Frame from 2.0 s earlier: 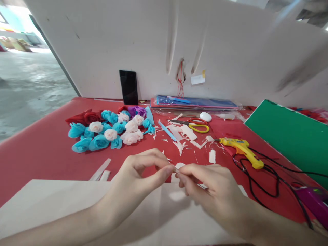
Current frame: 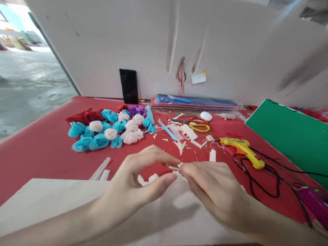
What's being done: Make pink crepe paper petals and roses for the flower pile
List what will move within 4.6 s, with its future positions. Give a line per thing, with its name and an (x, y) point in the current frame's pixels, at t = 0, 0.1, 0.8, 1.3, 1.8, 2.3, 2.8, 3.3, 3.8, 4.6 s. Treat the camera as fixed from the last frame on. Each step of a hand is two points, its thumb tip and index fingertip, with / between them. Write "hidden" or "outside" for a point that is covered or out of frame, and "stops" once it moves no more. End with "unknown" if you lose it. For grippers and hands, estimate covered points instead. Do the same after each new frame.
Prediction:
thin rolled pink paper stick: (175, 168) (175, 167) (178, 171) (177, 172) (176, 171) (178, 177) (174, 162) (169, 169) stops
left hand: (177, 171)/(183, 168) (177, 173)/(186, 171) (176, 172)/(179, 180) (176, 170)/(171, 179) (168, 161)/(166, 172) (174, 174)/(177, 179) (158, 163)/(159, 170) (159, 180)/(157, 189) (157, 178)/(157, 186) (155, 168)/(156, 175)
right hand: (189, 176)/(180, 181) (188, 176)/(179, 179) (189, 179)/(179, 179) (185, 180)/(180, 177) (189, 177)/(182, 184) (182, 182)/(183, 194) (179, 173)/(183, 185) (171, 176)/(174, 183) stops

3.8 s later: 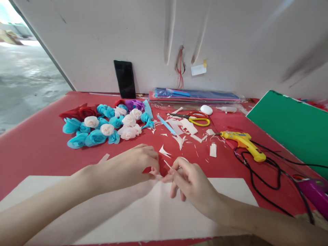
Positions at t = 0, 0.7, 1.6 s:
pink crepe paper petal: (156, 176) (156, 171) (163, 160)
left hand: (156, 173)/(156, 181) (154, 163)/(155, 171) (164, 155)/(159, 160)

